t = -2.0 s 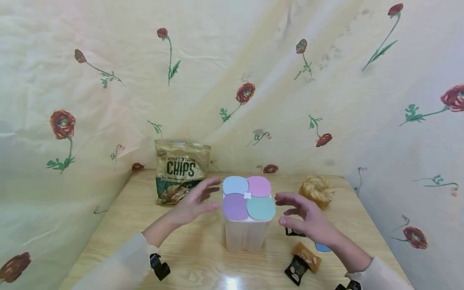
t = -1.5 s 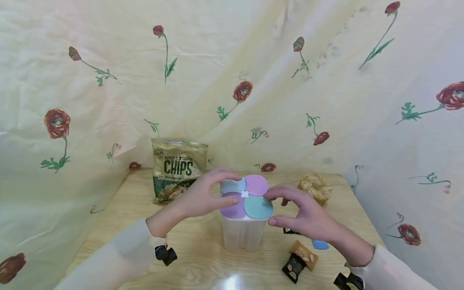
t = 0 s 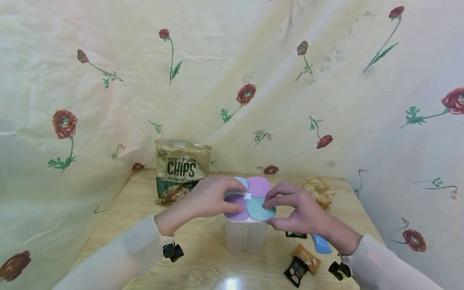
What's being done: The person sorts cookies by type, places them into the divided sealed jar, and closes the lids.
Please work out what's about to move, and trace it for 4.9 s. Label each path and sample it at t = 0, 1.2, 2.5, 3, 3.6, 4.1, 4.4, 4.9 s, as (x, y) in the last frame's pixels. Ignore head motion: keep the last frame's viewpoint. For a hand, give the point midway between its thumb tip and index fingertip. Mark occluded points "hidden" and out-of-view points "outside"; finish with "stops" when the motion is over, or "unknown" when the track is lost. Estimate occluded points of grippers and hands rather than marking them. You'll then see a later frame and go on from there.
black cookie packet: (296, 232) (296, 232) (296, 232) (296, 232) (297, 231) (298, 228) (296, 215) (291, 197)
right hand: (274, 215) (272, 189) (299, 206) (298, 219) (297, 226) (299, 220) (301, 209) (301, 192)

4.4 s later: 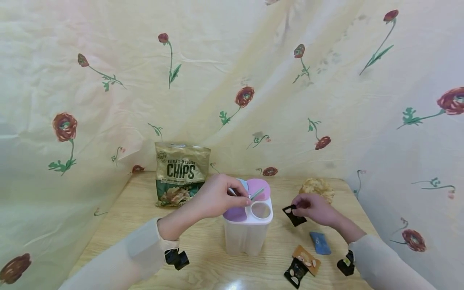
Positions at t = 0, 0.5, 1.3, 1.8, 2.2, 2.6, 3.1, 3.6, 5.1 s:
black cookie packet: (294, 215) (288, 198) (262, 203) (261, 210) (260, 213) (249, 238) stops
right hand: (300, 210) (299, 193) (276, 199) (270, 208) (267, 210) (279, 205) (315, 214) (326, 229) (324, 236)

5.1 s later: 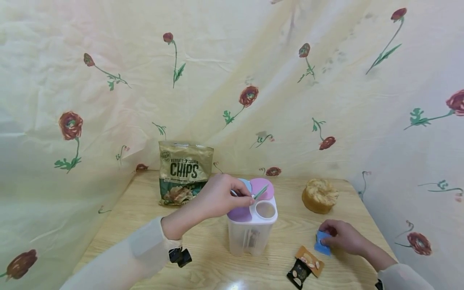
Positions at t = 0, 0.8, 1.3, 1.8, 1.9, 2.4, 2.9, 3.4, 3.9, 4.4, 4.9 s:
blue cookie packet: (323, 242) (307, 206) (284, 195) (268, 201) (268, 202) (264, 209) (257, 243) stops
right hand: (327, 237) (313, 201) (297, 196) (280, 200) (278, 201) (272, 210) (271, 212) (288, 208) (317, 234) (318, 250) (314, 255)

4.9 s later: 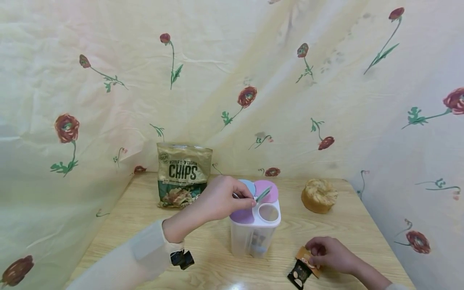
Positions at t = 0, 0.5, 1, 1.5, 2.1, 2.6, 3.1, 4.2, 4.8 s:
orange cookie packet: (310, 261) (310, 259) (310, 235) (302, 214) (278, 202) (271, 207) (267, 213) hidden hidden
right hand: (315, 255) (317, 255) (313, 231) (308, 209) (293, 199) (286, 204) (273, 214) (309, 226) (308, 256)

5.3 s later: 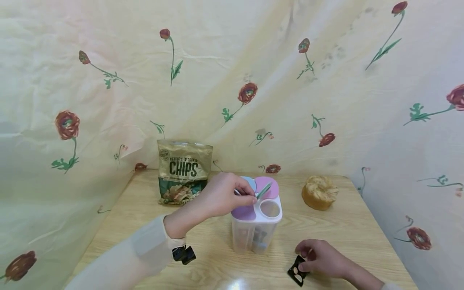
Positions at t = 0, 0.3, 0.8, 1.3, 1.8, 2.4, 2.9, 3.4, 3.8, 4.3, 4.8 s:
black cookie packet: (299, 271) (299, 270) (300, 269) (304, 253) (307, 218) (291, 196) (274, 200) (271, 208) hidden hidden hidden
right hand: (305, 260) (304, 263) (306, 262) (307, 246) (316, 213) (303, 194) (284, 198) (274, 210) (273, 212) (285, 183) (281, 186)

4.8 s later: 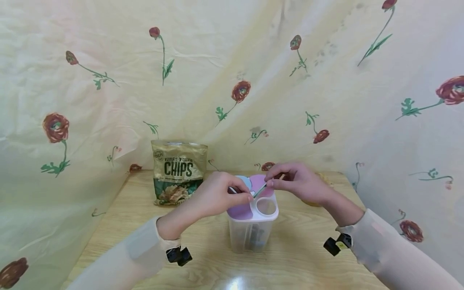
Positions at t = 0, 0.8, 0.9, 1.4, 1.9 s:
left hand: (258, 198) (240, 187) stops
right hand: (275, 184) (284, 200) (285, 203) (284, 211) (276, 211)

